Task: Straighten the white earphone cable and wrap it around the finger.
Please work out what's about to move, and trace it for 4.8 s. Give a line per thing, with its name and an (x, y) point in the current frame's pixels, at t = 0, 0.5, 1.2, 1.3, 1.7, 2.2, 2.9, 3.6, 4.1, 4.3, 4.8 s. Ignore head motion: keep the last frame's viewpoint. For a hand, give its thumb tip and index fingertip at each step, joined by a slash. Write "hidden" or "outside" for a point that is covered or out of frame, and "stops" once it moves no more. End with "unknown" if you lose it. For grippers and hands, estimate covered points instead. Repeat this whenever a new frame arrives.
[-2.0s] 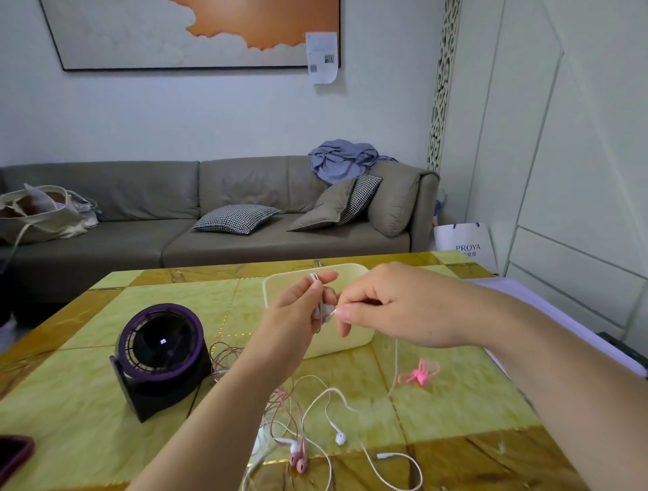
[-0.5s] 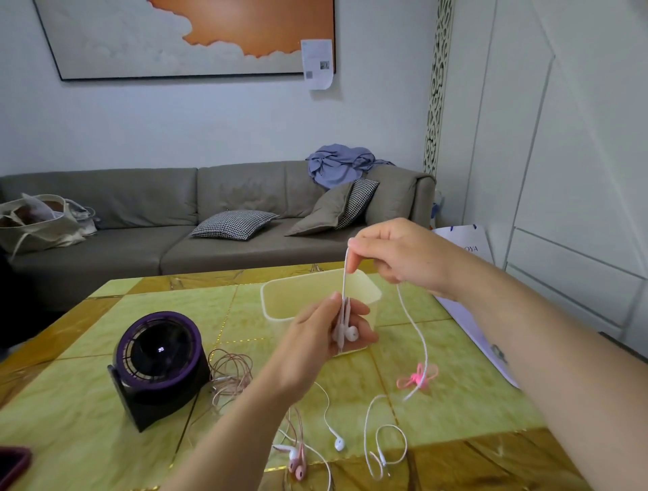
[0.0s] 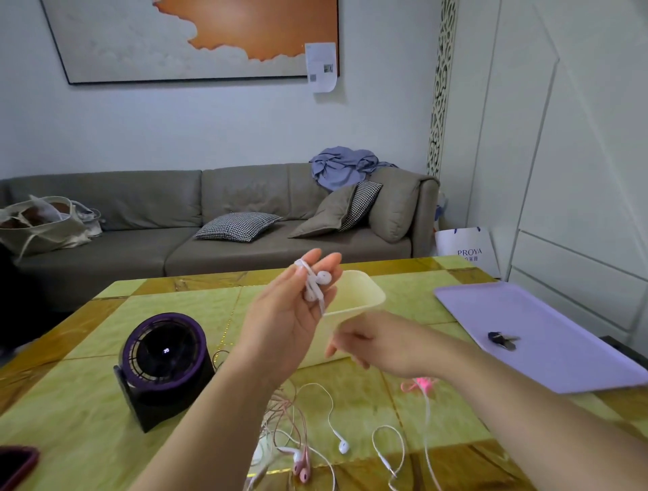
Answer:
white earphones: (315, 283) (327, 298) (304, 279) (296, 284) (328, 334) (316, 347) (325, 324) (294, 297) (332, 323) (312, 286) (332, 336)
left hand: (307, 266)/(326, 252) (320, 266)/(349, 270) (298, 255)/(325, 252) (289, 262)/(316, 257) (343, 292)/(359, 338) (342, 329)/(340, 349) (337, 290)/(352, 307) (287, 271)/(303, 265) (329, 286)/(364, 306) (302, 260)/(330, 251) (332, 296)/(362, 327)
right hand: (331, 334)/(327, 360) (335, 285)/(349, 313) (325, 304)/(335, 338) (317, 331)/(323, 360) (326, 281)/(323, 294) (333, 322)/(336, 322) (351, 299)/(351, 312) (334, 304)/(344, 324) (342, 256)/(343, 276) (329, 308)/(328, 329) (324, 282)/(344, 306)

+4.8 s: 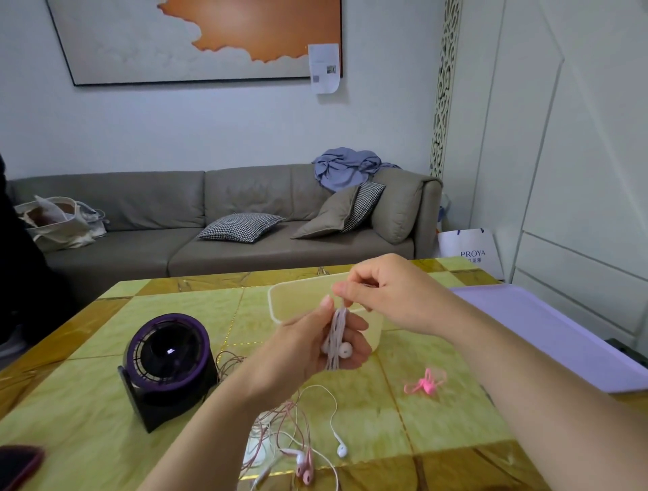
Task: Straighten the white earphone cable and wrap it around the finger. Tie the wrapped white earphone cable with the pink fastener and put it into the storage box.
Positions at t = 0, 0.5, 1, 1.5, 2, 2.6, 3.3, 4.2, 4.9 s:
white earphones: (336, 338) (312, 339) (316, 348) (329, 342) (345, 331) (346, 350) (351, 352) (345, 372) (334, 383)
pink cable fastener: (424, 384) (424, 384) (424, 384) (424, 384) (424, 384) (424, 384) (424, 384) (418, 381) (346, 383)
pink cable fastener: (431, 384) (431, 384) (431, 384) (431, 384) (431, 384) (431, 384) (431, 384) (425, 382) (351, 395)
left hand: (336, 298)/(366, 329) (315, 301)/(322, 314) (324, 316)/(339, 336) (326, 305)/(323, 308) (359, 338)/(368, 342) (350, 350)/(371, 331) (358, 347)/(356, 344) (348, 376)/(350, 397) (342, 384)/(351, 409)
right hand: (328, 284)/(348, 309) (325, 308)/(326, 333) (324, 327)/(328, 343) (333, 319)/(340, 345) (348, 324)/(349, 343) (334, 337)/(339, 335) (355, 351)/(355, 344) (422, 388)/(415, 382) (357, 386)/(349, 383)

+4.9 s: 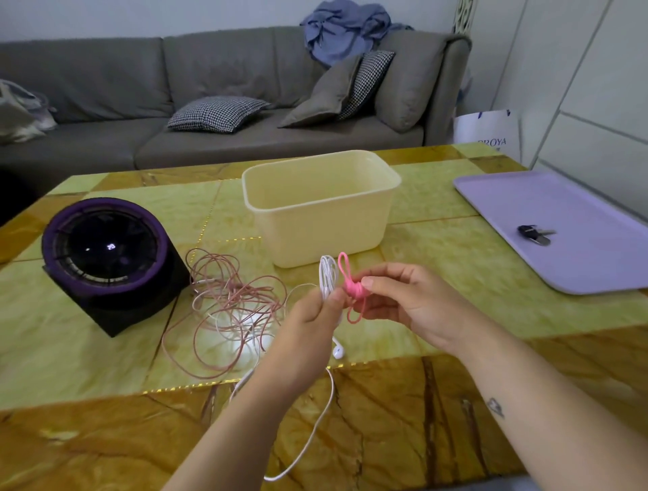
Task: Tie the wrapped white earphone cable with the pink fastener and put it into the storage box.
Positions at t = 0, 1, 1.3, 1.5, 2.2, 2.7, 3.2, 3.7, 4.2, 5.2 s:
white earphones: (328, 281) (311, 271) (324, 282) (327, 286) (321, 281) (315, 278) (307, 292) (327, 308) (323, 310) (307, 277)
pink cable fastener: (350, 281) (327, 276) (342, 288) (348, 283) (348, 275) (350, 277) (354, 277) (361, 306) (351, 316) (368, 313)
pink cable fastener: (357, 300) (420, 276) (433, 295) stops
left hand: (340, 282)/(350, 311) (317, 270)/(341, 282) (331, 281)/(353, 297) (335, 285)/(355, 302) (333, 283)/(355, 295) (330, 282)/(355, 276) (317, 287)/(335, 287) (341, 305)/(364, 301) (340, 304)/(363, 304) (321, 277)/(351, 284)
right hand: (359, 285)/(349, 281) (419, 271)/(412, 269) (412, 267)/(404, 247) (343, 295)/(337, 291) (336, 290)/(337, 281) (330, 289)/(337, 289) (359, 306)/(349, 289) (351, 305)/(341, 300) (339, 316)/(332, 312) (340, 286)/(341, 286)

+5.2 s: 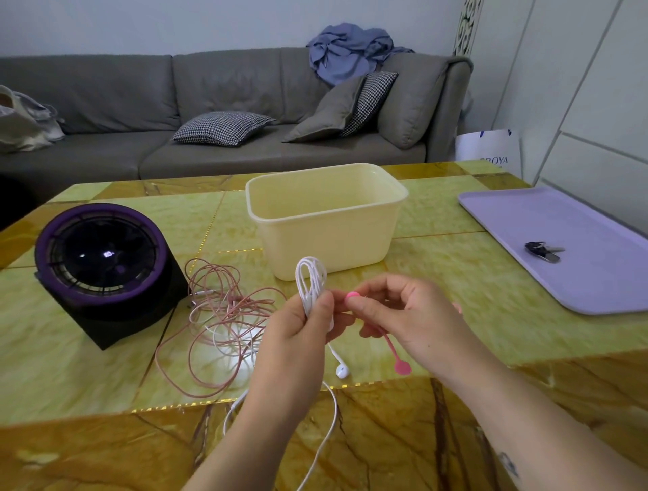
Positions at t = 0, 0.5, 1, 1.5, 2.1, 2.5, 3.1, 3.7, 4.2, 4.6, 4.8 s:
white earphones: (312, 290) (302, 294) (339, 335) (326, 317) (337, 299) (351, 307) (351, 338) (324, 294) (338, 328) (338, 318) (352, 304)
pink cable fastener: (380, 329) (370, 332) (325, 318) (326, 310) (327, 300) (342, 307) (348, 317) (328, 291) (343, 324) (343, 315) (356, 303)
left hand: (327, 290)/(358, 297) (319, 292)/(346, 299) (348, 335)/(363, 353) (324, 302)/(341, 316) (322, 282)/(331, 309) (345, 296)/(349, 321) (347, 320)/(348, 331) (320, 284)/(336, 285) (361, 306)/(380, 311) (368, 316)/(374, 313) (359, 322)/(379, 292)
right hand: (346, 299)/(348, 299) (345, 297)/(341, 305) (331, 317)/(327, 318) (339, 314)/(302, 291) (345, 336)/(338, 328) (358, 347)/(354, 337) (339, 319)/(351, 320) (348, 312)/(353, 300) (352, 323)/(353, 312) (347, 321)/(347, 309) (353, 312)/(360, 304)

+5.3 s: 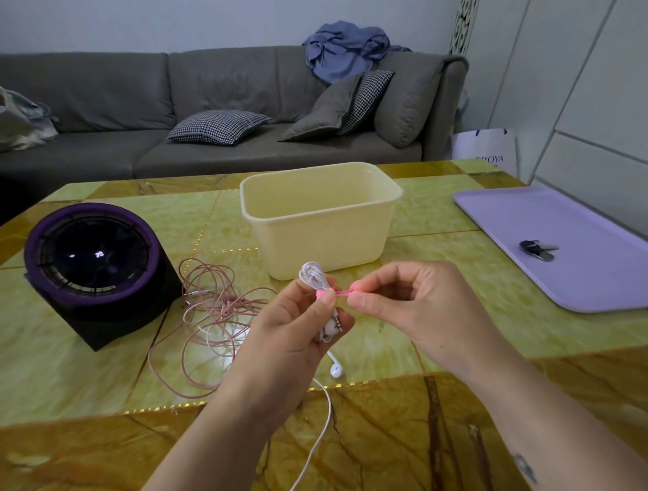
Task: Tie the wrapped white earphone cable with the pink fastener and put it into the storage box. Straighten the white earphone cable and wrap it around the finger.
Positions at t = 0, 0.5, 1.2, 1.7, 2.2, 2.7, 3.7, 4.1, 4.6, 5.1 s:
white earphones: (323, 299) (323, 307) (330, 320) (362, 270) (311, 174) hidden hidden hidden hidden hidden
white earphones: (233, 344) (233, 344) (233, 344) (233, 344) (233, 344) (195, 403) (325, 306) (334, 322) (267, 320) (298, 299)
pink earphones: (219, 316) (219, 316) (219, 316) (219, 316) (219, 316) (175, 302) (194, 309) (241, 336) (241, 336) (199, 312)
pink cable fastener: (333, 294) (334, 301) (340, 314) (371, 268) (321, 172) hidden hidden hidden hidden hidden
left hand: (336, 297)/(345, 290) (332, 303)/(345, 298) (355, 323)/(349, 311) (295, 320)/(296, 293) (254, 369)/(279, 348) (233, 310)/(251, 307) (277, 298)/(283, 316) (229, 262)/(249, 291) (294, 300)/(296, 322) (265, 313)/(257, 327)
right hand: (346, 301)/(353, 295) (338, 311)/(329, 299) (340, 313)/(335, 299) (375, 269)/(374, 261) (324, 174)/(316, 165) (250, 368)/(243, 368) (392, 237)/(405, 251) (388, 273)/(389, 298) (307, 306)/(301, 328) (360, 252)/(350, 282)

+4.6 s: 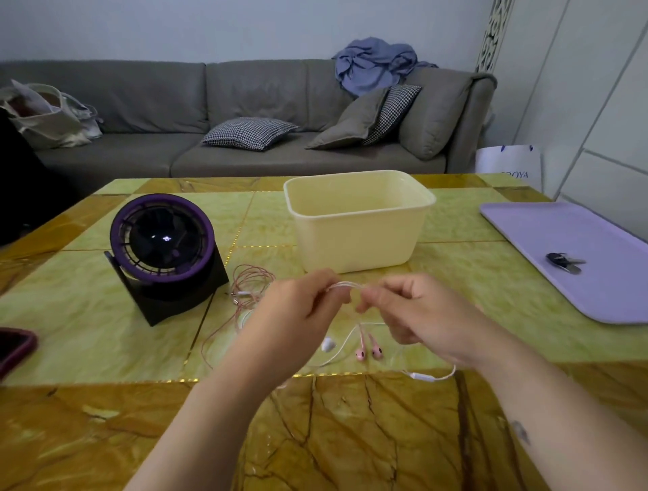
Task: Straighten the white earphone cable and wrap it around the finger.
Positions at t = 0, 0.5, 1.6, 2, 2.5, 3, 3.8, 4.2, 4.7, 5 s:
white earphones: (349, 286) (363, 277) (412, 315) (381, 309) (382, 330) (395, 320) (433, 250) (428, 265) (443, 261) (406, 273)
pink earphones: (248, 299) (256, 292) (275, 314) (249, 319) (262, 304) (236, 319) (244, 316) (226, 317) stops
left hand: (347, 285)/(347, 304) (313, 298)/(304, 311) (250, 311)/(263, 309) (324, 327)/(349, 297) (272, 307)/(287, 304) (279, 313)/(290, 308) (250, 322)/(250, 308) (282, 324)/(294, 286) (300, 242)/(308, 269) (322, 185)/(354, 210)
right hand: (364, 288)/(352, 309) (409, 245)/(397, 272) (400, 253)/(397, 230) (360, 330)/(342, 274) (381, 349)/(363, 294) (355, 350)/(325, 295) (497, 207)/(481, 207) (459, 203)/(441, 205) (489, 221)/(479, 221) (431, 225)/(422, 230)

